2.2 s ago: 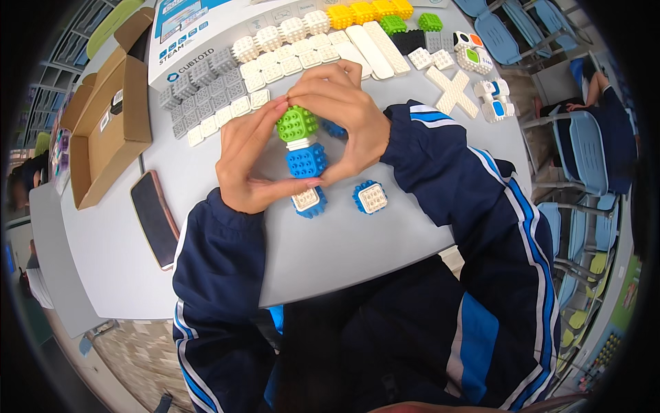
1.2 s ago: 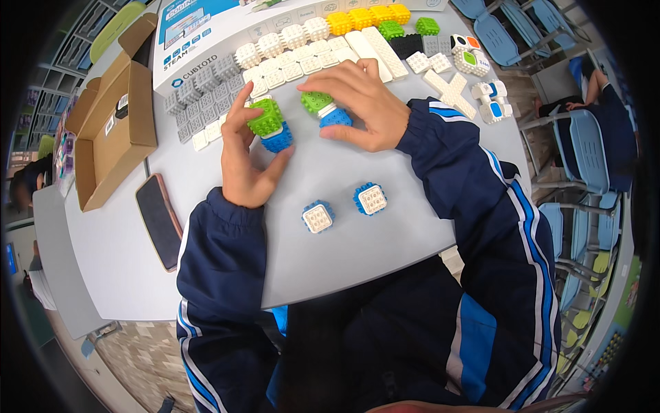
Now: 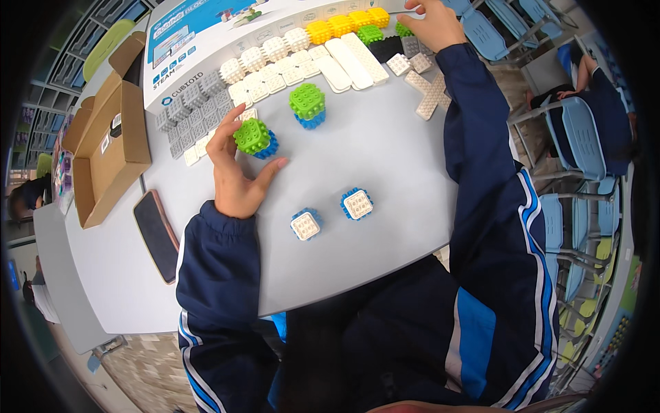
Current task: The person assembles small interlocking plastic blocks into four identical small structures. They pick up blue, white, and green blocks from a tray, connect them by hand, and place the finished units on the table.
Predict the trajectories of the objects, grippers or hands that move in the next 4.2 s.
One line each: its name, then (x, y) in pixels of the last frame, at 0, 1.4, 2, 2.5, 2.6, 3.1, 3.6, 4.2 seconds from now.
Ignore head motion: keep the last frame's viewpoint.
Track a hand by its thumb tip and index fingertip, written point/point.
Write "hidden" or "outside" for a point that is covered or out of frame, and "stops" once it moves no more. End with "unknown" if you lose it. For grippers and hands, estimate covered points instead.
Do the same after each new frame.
blue block with white plate: (305, 224) (305, 224) (305, 224) (299, 215) (294, 216) (276, 207) (272, 213) (268, 225)
green studded block: (370, 34) (370, 33) (351, 43) (309, 226) (303, 218) (293, 185) (300, 195) (303, 191)
green studded block: (405, 28) hidden (434, 48) (359, 200) (352, 194) (347, 163) (345, 166) (349, 155)
left hand: (283, 159)/(240, 121) (281, 162)/(236, 117) (239, 209)/(204, 195) (309, 241)/(291, 172) (306, 238)/(291, 170) (281, 217)/(280, 184) (265, 201)/(284, 203) (258, 226)/(278, 206)
right hand: (405, 16)/(414, 6) (362, 40)/(390, 32) (369, 60)/(371, 37) (332, 233)/(310, 206) (326, 231)/(306, 202) (312, 197)/(277, 163) (314, 206)/(290, 182) (323, 202)/(290, 180)

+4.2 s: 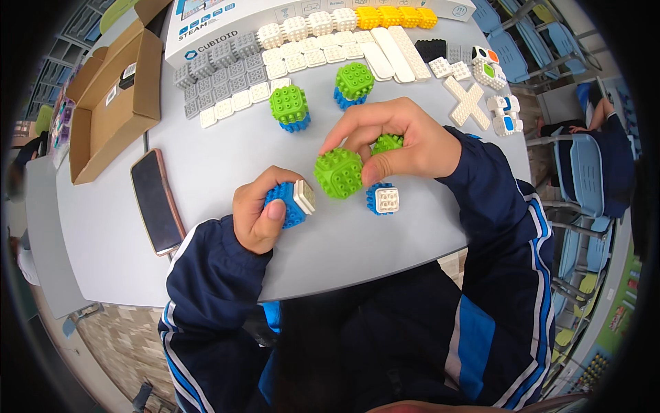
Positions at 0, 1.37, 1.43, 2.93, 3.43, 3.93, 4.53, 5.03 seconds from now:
blue block with white plate: (290, 203) (296, 214) (296, 215) (299, 212) (303, 210) (323, 203) (331, 228) (326, 234)
green studded block: (338, 172) (330, 191) (330, 193) (332, 201) (333, 199) (327, 160) (311, 197) (312, 201)
green studded block: (388, 145) (372, 161) (372, 163) (368, 170) (367, 168) (392, 130) (368, 199) (360, 201)
left hand: (283, 203)/(299, 185) (290, 209)/(304, 196) (291, 212)/(303, 199) (289, 203)/(305, 201) (296, 201)/(306, 199) (332, 233)/(305, 171) (336, 237)/(316, 143) (329, 247)/(323, 156)
right hand: (358, 188)/(327, 158) (349, 207)/(321, 173) (349, 208)/(321, 174) (353, 197)/(325, 187) (353, 199)/(327, 188) (353, 159)/(320, 135) (352, 251)/(309, 172) (351, 257)/(326, 193)

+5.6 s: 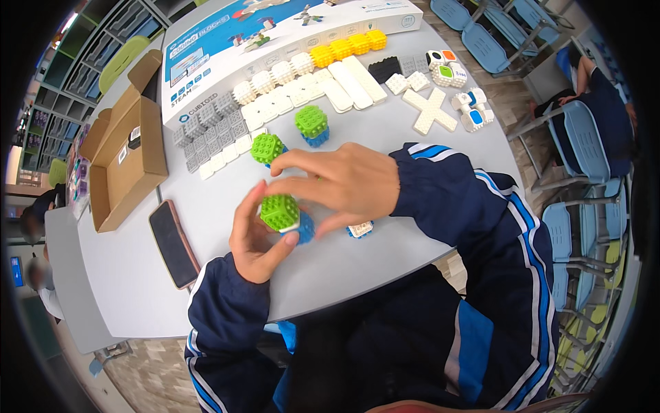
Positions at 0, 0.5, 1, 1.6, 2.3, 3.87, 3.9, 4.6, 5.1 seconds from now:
blue block with white plate: (299, 227) (297, 196) (298, 198) (298, 197) (298, 197) (298, 197) (298, 197) (298, 197) (306, 202)
blue block with white plate: (360, 228) (360, 228) (360, 228) hidden hidden (370, 245) (370, 244) (358, 180) (334, 185)
green studded block: (279, 212) (281, 192) (281, 197) (282, 197) (282, 197) (282, 197) (282, 197) (282, 197) (292, 200)
green studded block: (349, 204) (361, 186) (360, 224) (354, 228) (361, 220) (355, 217) (355, 216) (354, 157) (341, 175)
left hand: (300, 243)/(261, 180) (288, 211)/(273, 173) (294, 218)/(262, 164) (346, 279)/(341, 288) (367, 244)/(390, 240) (371, 253)/(352, 180) (371, 253)/(353, 179) (315, 240)/(256, 222) (300, 215)/(280, 178)
right hand: (326, 234)/(268, 189) (367, 214)/(340, 179) (365, 244)/(356, 239) (367, 258)/(353, 243) (381, 240)/(375, 240) (371, 270)/(349, 200) (370, 270)/(349, 200) (357, 193)/(349, 148) (353, 197)/(339, 168)

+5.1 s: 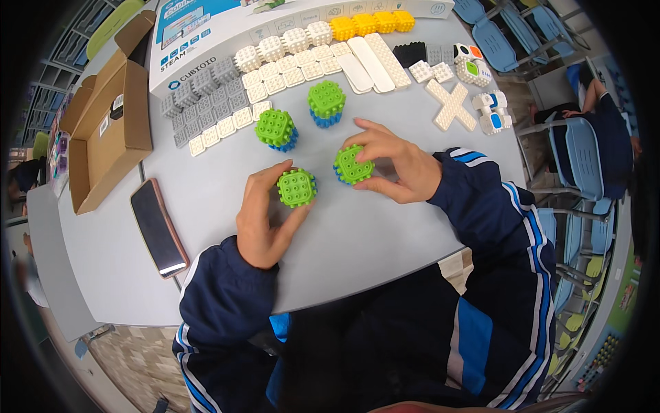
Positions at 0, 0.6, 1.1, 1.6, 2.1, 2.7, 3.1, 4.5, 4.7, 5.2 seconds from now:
white wedge block: (441, 72) (441, 72) (441, 72) (441, 72) (441, 72) (439, 71) (438, 72) (404, 115) stops
left hand: (301, 203)/(284, 161) (260, 152)/(228, 105) (292, 154)/(262, 108) (293, 156)/(266, 114) (290, 155)/(262, 113) (285, 153)/(264, 114) stops
right hand: (361, 187)/(355, 157) (355, 118)/(351, 78) (337, 128)/(325, 90) (337, 132)/(326, 102) (386, 102)/(378, 80) (449, 79)/(435, 58) (451, 80)/(435, 60) (429, 77)/(423, 62) stops

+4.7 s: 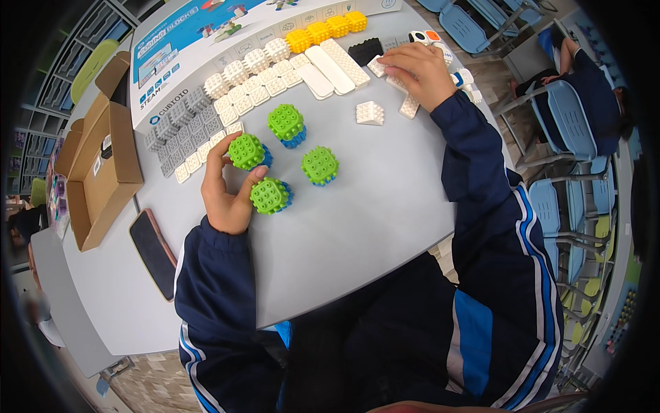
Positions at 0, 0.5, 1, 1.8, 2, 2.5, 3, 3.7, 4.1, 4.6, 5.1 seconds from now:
white wedge block: (378, 66) (381, 66) (378, 79) (388, 158) stops
gray wedge block: (389, 43) (389, 43) (389, 43) (389, 43) (390, 46) (400, 32) (333, 123) (354, 150) (352, 138) (277, 91) (230, 135)
gray wedge block: (401, 39) (401, 39) (401, 39) (401, 39) (403, 42) (414, 29) (341, 107) (370, 142) (360, 130) stops
right hand: (390, 71)/(384, 60) (388, 72)/(386, 60) (383, 86)/(386, 69) (406, 47)/(396, 33) (398, 46)/(382, 35) (407, 33)/(395, 16) (348, 126)/(326, 112) (367, 153)/(349, 142) (364, 141)/(347, 129) (303, 96)/(275, 80) (249, 135)/(230, 126)

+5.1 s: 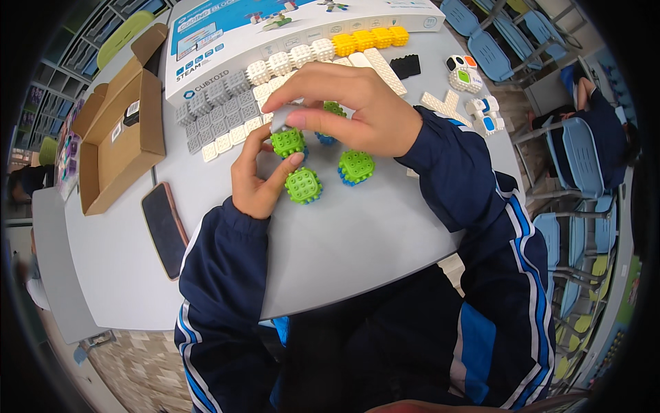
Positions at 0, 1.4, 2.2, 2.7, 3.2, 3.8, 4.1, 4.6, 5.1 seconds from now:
gray wedge block: (285, 118) (281, 137) (386, 102) (387, 130) stops
small white square plate: (254, 125) (254, 125) (254, 125) (254, 125) (254, 125) (254, 128) (254, 130) (254, 133) (249, 147)
left hand: (299, 157)/(278, 125) (301, 156)/(281, 122) (296, 158)/(279, 126) (295, 158)/(279, 126) (297, 165)/(277, 122) (266, 151)/(271, 119) (272, 153)/(273, 122) (275, 165)/(271, 134) (276, 177)/(268, 143)
right hand: (296, 123)/(279, 111) (298, 143)/(277, 133) (394, 112)/(385, 99) (403, 137)/(388, 121) (350, 92)/(344, 83) (352, 88)/(346, 81) (359, 88)/(353, 80) stops

